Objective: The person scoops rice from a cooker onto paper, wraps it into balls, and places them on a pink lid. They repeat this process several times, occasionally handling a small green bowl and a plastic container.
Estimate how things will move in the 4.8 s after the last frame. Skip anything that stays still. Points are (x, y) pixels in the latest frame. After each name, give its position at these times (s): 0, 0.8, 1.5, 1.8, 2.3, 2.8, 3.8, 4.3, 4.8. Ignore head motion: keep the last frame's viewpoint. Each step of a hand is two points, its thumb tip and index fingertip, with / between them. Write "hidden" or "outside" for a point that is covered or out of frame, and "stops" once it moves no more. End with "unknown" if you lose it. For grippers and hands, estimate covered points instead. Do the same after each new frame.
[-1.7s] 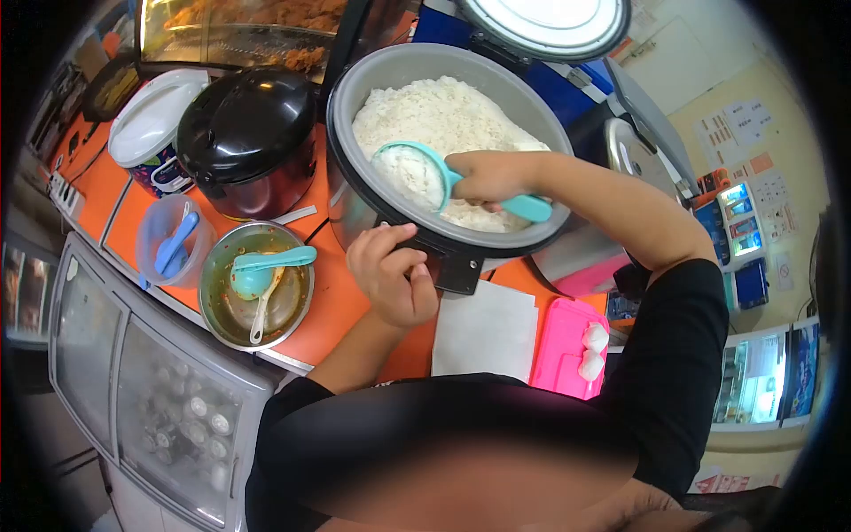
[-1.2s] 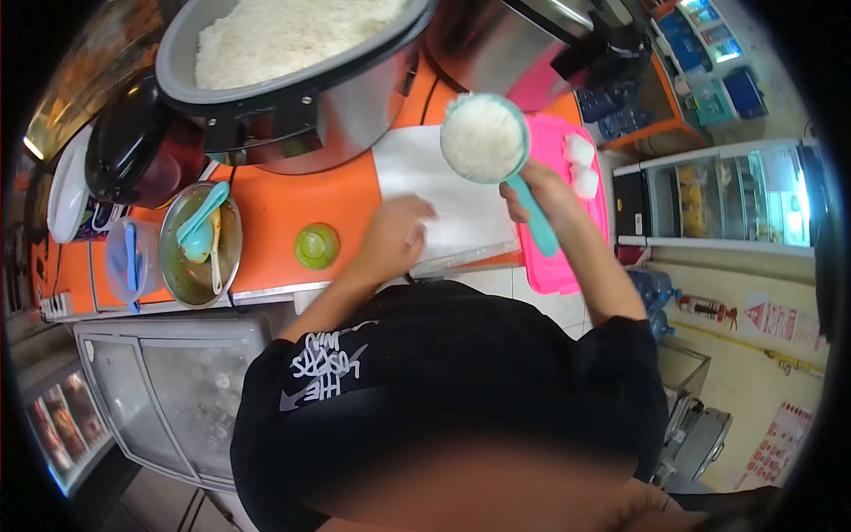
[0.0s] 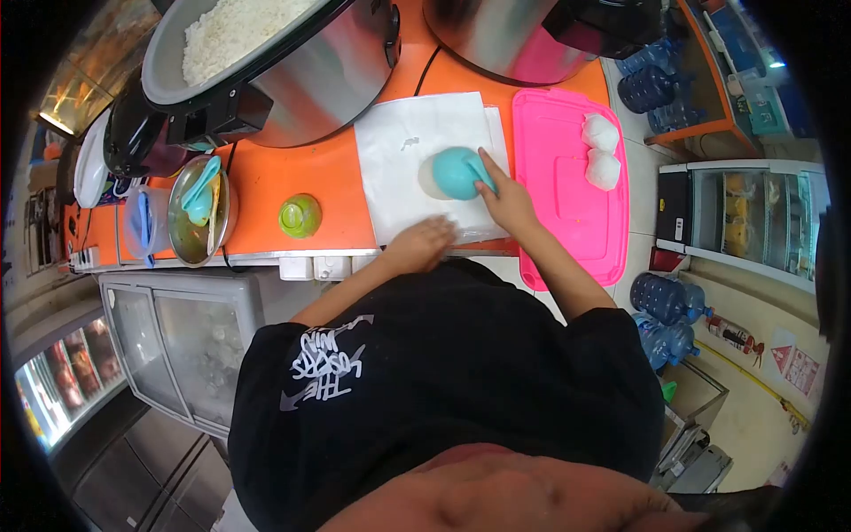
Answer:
teal rice scoop: (460, 173) (430, 159) (543, 128) (550, 136) stops
white paper rice wrapper: (423, 166) (423, 166) (423, 166) (427, 173) (424, 178) (419, 176) (425, 178) (424, 185) (475, 209)
left hand: (438, 248)/(449, 229) (458, 262)/(471, 231) (414, 231)/(416, 213) (380, 233)/(384, 222) (374, 181)/(363, 177) (388, 200)/(395, 184) (393, 193)/(389, 179) (396, 203)/(399, 190) (457, 215)/(450, 193)
right hand: (480, 184)/(482, 151) (436, 177)/(439, 140) (524, 154)/(540, 114) (466, 226)/(458, 208) (467, 166)/(477, 167) (432, 154)/(421, 142) (461, 176)/(464, 164) (449, 197)/(451, 183) (505, 188)/(456, 181)

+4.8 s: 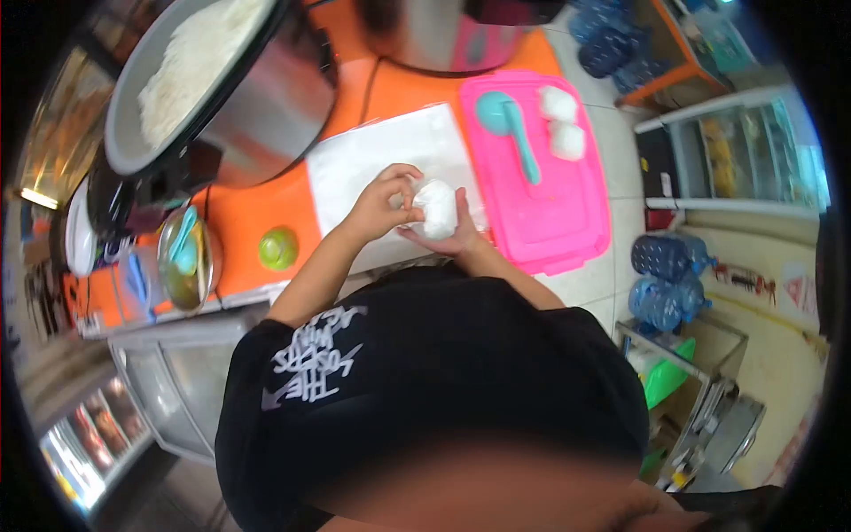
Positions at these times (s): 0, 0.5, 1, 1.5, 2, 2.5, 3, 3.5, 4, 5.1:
teal rice scoop: (505, 122) (505, 122) (498, 94) (186, 12) (207, 81) (154, 98) (172, 119) (184, 80) (381, 171) (440, 101)
white paper rice wrapper: (436, 209) (569, 177) stops
round portion of rice: hidden hidden hidden hidden hidden hidden (148, 150) (143, 111) hidden (371, 196)
left hand: (419, 218)/(407, 199) (417, 239)/(422, 217) (178, 194)/(150, 187) (151, 189)/(131, 188) (157, 186)/(139, 184) (161, 186)/(145, 186) (159, 187)/(146, 189) (152, 185)/(141, 184) (397, 269)/(406, 249) (384, 254)/(380, 238)
right hand: (462, 182)/(413, 185) (567, 171)/(589, 170) (504, 124)/(507, 99) outside (207, 57)/(206, 53) (149, 73)/(155, 66) (173, 109)/(174, 90) (175, 72)/(189, 75) (403, 181)/(396, 151) (430, 234)/(425, 225)

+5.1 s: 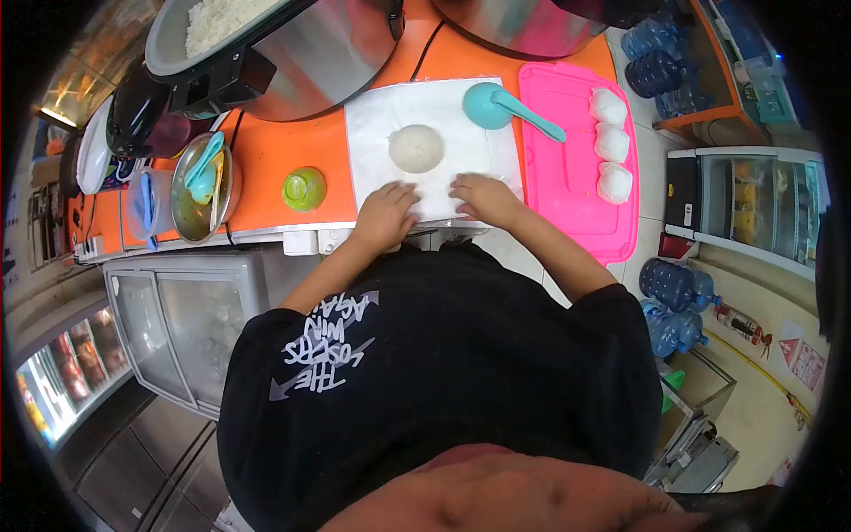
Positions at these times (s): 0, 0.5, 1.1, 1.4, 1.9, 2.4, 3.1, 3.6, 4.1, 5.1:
teal rice scoop: (499, 108) (499, 108) (499, 108) (499, 108) (499, 108) (499, 108) (499, 108) (499, 108) (499, 108) outside
white paper rice wrapper: (423, 149) (422, 151) (424, 152) (422, 139) (418, 161) (426, 154) (426, 157) (561, 207) (615, 223) (615, 223)
left hand: (417, 213)/(416, 196) (374, 205)/(379, 191) (381, 119)/(372, 105) (378, 131)/(378, 117) (365, 176)/(362, 155) (388, 164)/(388, 151) (406, 140)/(411, 127) (520, 207)/(530, 191) (456, 192)/(462, 178) (201, 91)/(175, 83)
right hand: (465, 204)/(462, 194) (468, 210)/(464, 198) (484, 121)/(487, 112) (423, 107)/(407, 83) (413, 170)/(399, 146) (463, 163)/(466, 146) (426, 161)/(450, 153) (596, 196)/(565, 182) (587, 183)/(608, 170) outside

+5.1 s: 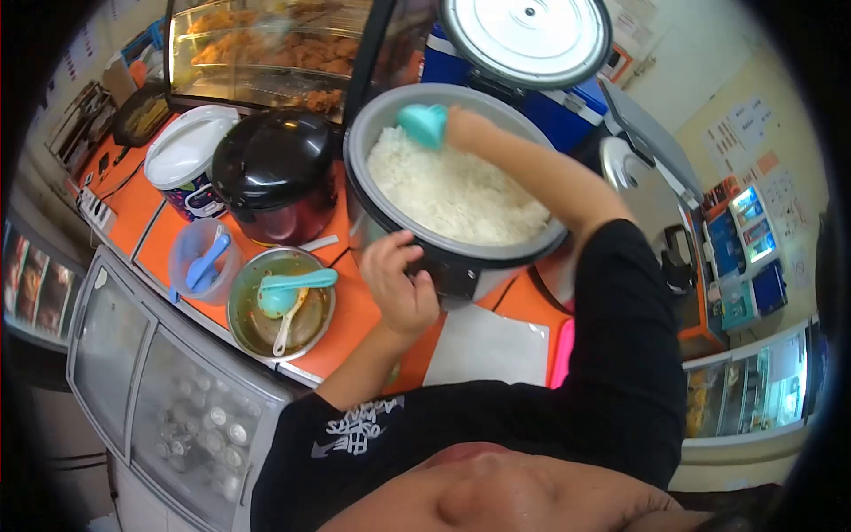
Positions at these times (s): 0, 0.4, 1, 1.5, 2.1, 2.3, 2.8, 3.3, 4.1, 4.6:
teal rice scoop: (424, 125) (434, 215) (424, 184) (438, 209) (565, 332) (522, 360) (501, 376) (553, 340) (476, 362) (510, 334)
round portion of rice: hidden hidden (413, 205) (434, 222) (552, 306) (535, 322) (501, 352) (476, 371) stops
left hand: (421, 270)/(415, 247) (425, 269)/(420, 255) (425, 271)/(422, 258) (426, 274)/(424, 263) (468, 354)/(477, 340) (470, 425)/(484, 417) (466, 428)/(489, 413) (458, 424)/(468, 415) (460, 437)/(484, 420) (450, 421)/(459, 412)
right hand: (464, 131)/(464, 118) (467, 203)/(454, 196) (450, 186)/(454, 175) (470, 215)/(479, 208) (576, 331)/(560, 345) (534, 377)/(540, 354) (505, 392)/(505, 372) (524, 363)/(530, 341) (482, 378)/(485, 355) (519, 349)/(530, 325)

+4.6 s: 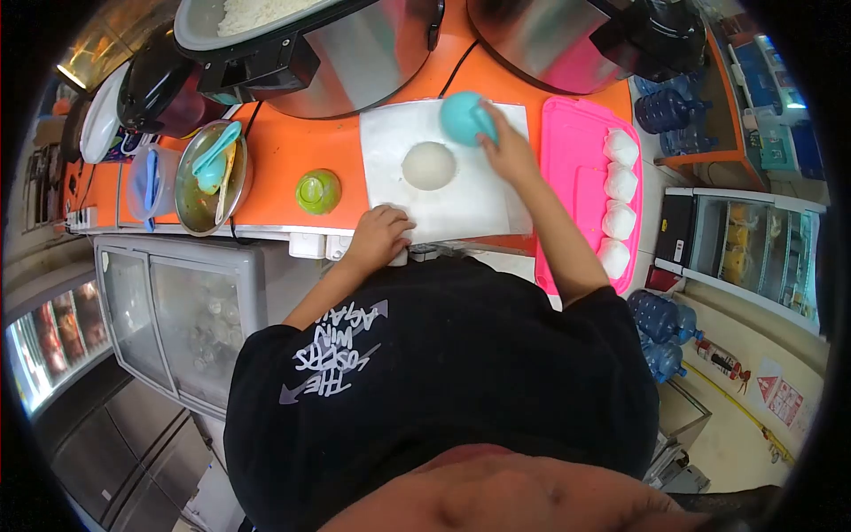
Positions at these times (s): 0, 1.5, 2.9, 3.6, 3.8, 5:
teal rice scoop: (467, 120) (509, 120) stops
white paper rice wrapper: (436, 170) (437, 163) (435, 172) (474, 190) (491, 185) (594, 134)
left hand: (406, 236)/(413, 222) (392, 143)/(391, 138) (410, 181)/(410, 172) (457, 195)/(465, 181) (477, 197)/(490, 176) unknown
right hand: (481, 135)/(487, 104) (445, 127)/(432, 105) (465, 176)/(461, 170) (513, 182)/(478, 162) (539, 173)/(506, 159) unknown

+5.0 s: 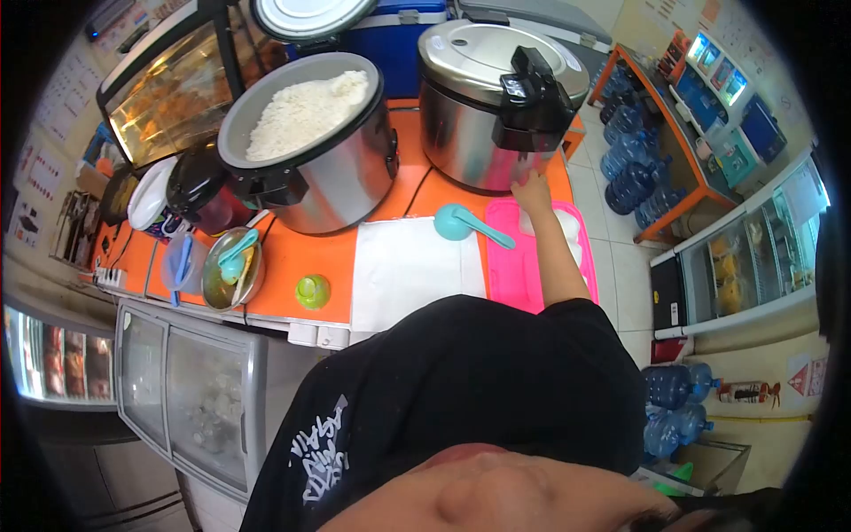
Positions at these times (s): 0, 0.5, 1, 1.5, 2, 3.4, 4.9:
teal rice scoop: (461, 223) (461, 223) (461, 223) (461, 223) (461, 223) (367, 91) (280, 150)

